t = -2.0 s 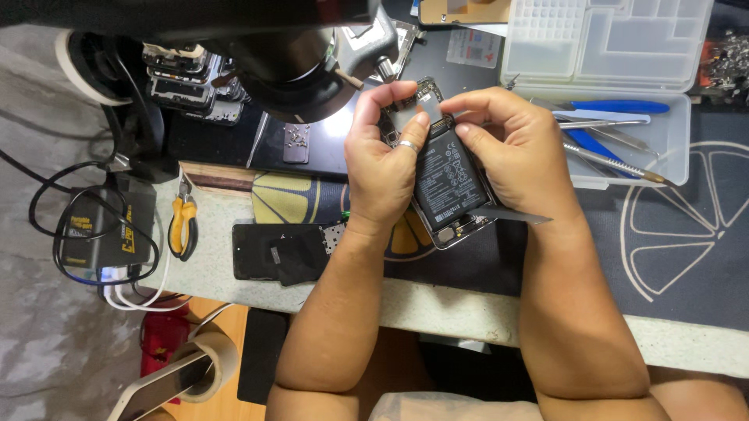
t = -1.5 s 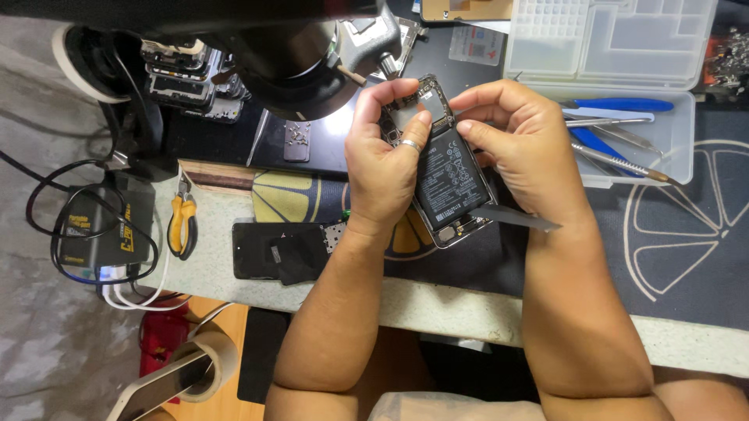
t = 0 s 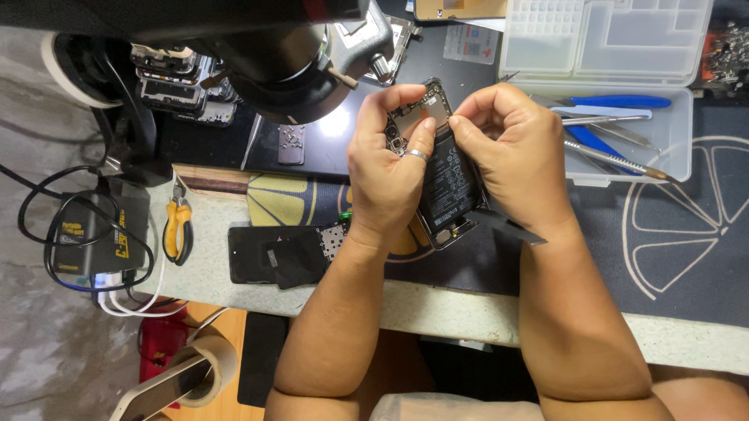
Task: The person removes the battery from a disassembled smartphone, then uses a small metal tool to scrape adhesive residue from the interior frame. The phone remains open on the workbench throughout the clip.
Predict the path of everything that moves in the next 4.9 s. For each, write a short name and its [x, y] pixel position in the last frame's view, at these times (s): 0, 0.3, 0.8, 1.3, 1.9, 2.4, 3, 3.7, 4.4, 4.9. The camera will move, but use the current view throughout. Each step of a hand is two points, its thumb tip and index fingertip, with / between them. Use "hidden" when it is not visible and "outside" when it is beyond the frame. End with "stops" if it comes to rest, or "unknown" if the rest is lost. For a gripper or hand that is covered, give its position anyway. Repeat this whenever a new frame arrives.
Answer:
left hand: [429, 122]/[417, 91] [426, 122]/[413, 90] [425, 117]/[410, 90] [424, 117]/[409, 90] [430, 122]/[414, 92] [430, 121]/[414, 93] [430, 122]/[414, 95] [430, 123]/[417, 98] [424, 133]/[445, 114] [427, 135]/[442, 119]
right hand: [453, 119]/[459, 118] [451, 118]/[460, 117] [462, 108]/[460, 102] [464, 115]/[457, 103] [466, 115]/[463, 108] [468, 114]/[462, 107] [463, 116]/[461, 108] stops

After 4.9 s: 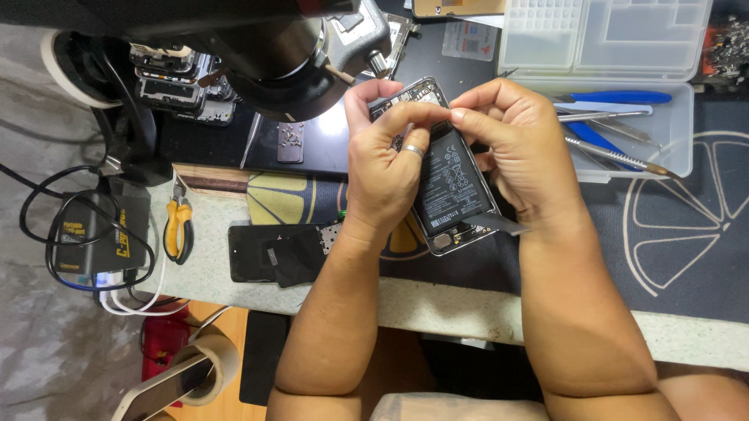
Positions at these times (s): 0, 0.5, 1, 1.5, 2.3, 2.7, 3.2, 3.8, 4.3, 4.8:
left hand: [423, 131]/[439, 115] [421, 124]/[402, 84] [421, 126]/[394, 82] [422, 129]/[395, 84] [420, 123]/[383, 78] [421, 122]/[384, 79] [415, 134]/[442, 108] [419, 137]/[441, 115] [420, 138]/[439, 112] [431, 127]/[402, 95]

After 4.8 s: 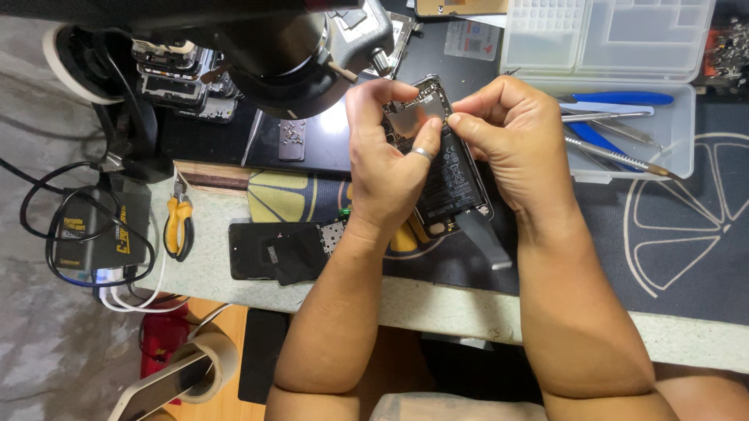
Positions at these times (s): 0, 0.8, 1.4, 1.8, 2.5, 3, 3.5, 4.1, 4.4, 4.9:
opened smartphone with exposed battery: [435, 158] [433, 158] [431, 159] [432, 156] [432, 156] [442, 118] [440, 87] [443, 77] [433, 71] [456, 71]
left hand: [434, 126]/[406, 94] [436, 124]/[401, 93] [436, 125]/[399, 94] [434, 122]/[396, 86] [434, 123]/[398, 90] [422, 123]/[397, 71] [416, 110]/[372, 60] [447, 134]/[387, 62] [439, 128]/[377, 63] [452, 138]/[394, 53]
right hand: [455, 115]/[463, 109] [450, 118]/[459, 112] [447, 121]/[456, 114] [449, 116]/[457, 110] [456, 114]/[462, 110] [492, 74]/[492, 79] [477, 95]/[493, 48] [479, 86]/[501, 42] [465, 128]/[498, 32] [467, 95]/[473, 67]

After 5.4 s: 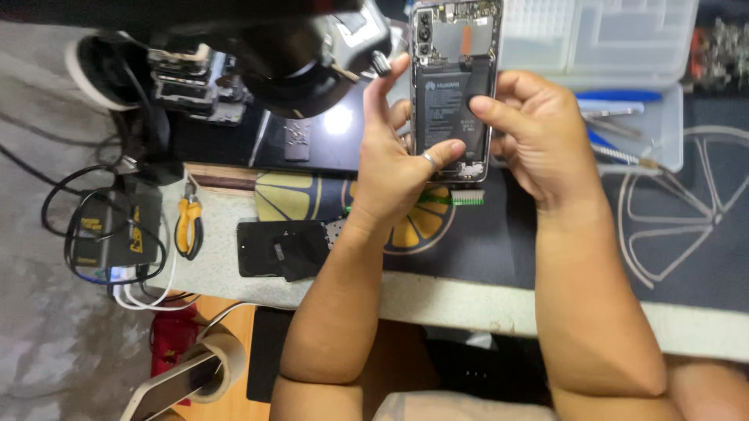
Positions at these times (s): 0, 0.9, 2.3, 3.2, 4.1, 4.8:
opened smartphone with exposed battery: [453, 94] [423, 147] [424, 149] [429, 151] [434, 136] [428, 141]
left hand: [464, 146]/[400, 59] [439, 125]/[392, 66] [441, 133]/[404, 77] [445, 135]/[406, 83] [455, 136]/[403, 75] [444, 125]/[408, 87]
right hand: [478, 102]/[474, 87] [454, 138]/[446, 126] [457, 132]/[449, 136] [461, 129]/[458, 127] [471, 115]/[465, 109] [467, 124]/[457, 117]

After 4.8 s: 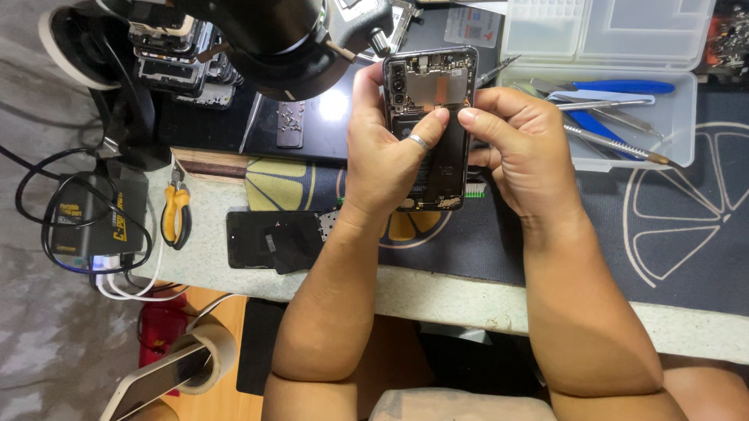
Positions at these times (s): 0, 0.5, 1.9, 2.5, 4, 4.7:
opened smartphone with exposed battery: [427, 129] [427, 130] [428, 134] [425, 136] [425, 144] [431, 146]
right hand: [468, 111]/[459, 104] [463, 111]/[457, 103] [463, 115]/[458, 109] [466, 113]/[454, 107] [470, 110]/[454, 113] [471, 109]/[465, 118]

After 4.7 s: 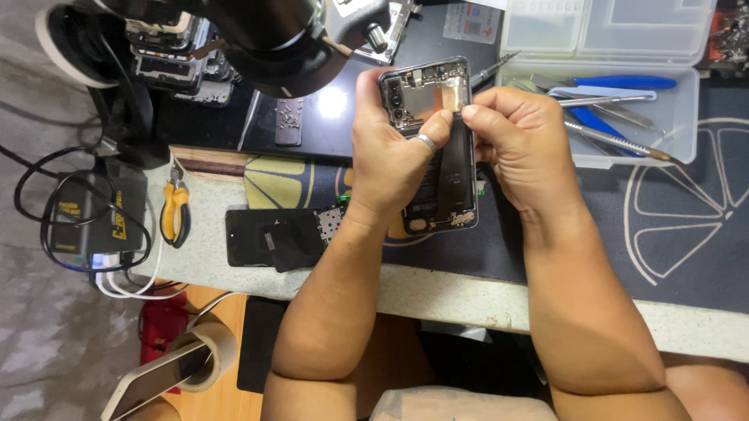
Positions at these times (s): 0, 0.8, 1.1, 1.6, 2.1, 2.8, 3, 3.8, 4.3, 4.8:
opened smartphone with exposed battery: [431, 145] [432, 145] [432, 144] [439, 150] [453, 134] [485, 95] [472, 141] [492, 254] [477, 256] [477, 256]
black motherboard cover plate with film: [303, 239] [303, 239] [303, 239] [303, 239] [303, 239] [303, 239] [303, 239] [303, 239] [333, 235] [335, 247]
left hand: [446, 117]/[407, 78] [446, 113]/[410, 75] [439, 112]/[410, 77] [450, 127]/[414, 87] [454, 116]/[404, 50] [484, 195]/[425, 88] [453, 221]/[422, 127] [440, 286]/[461, 250] [364, 276]/[361, 247] [352, 271]/[361, 253]
right hand: [470, 107]/[465, 116] [478, 111]/[460, 107] [471, 115]/[460, 107] [469, 121]/[465, 122] [495, 101]/[494, 107] [542, 83]/[537, 108] [518, 157]/[507, 142] [545, 294]/[522, 211] [553, 288]/[539, 215] [586, 245]/[569, 200]

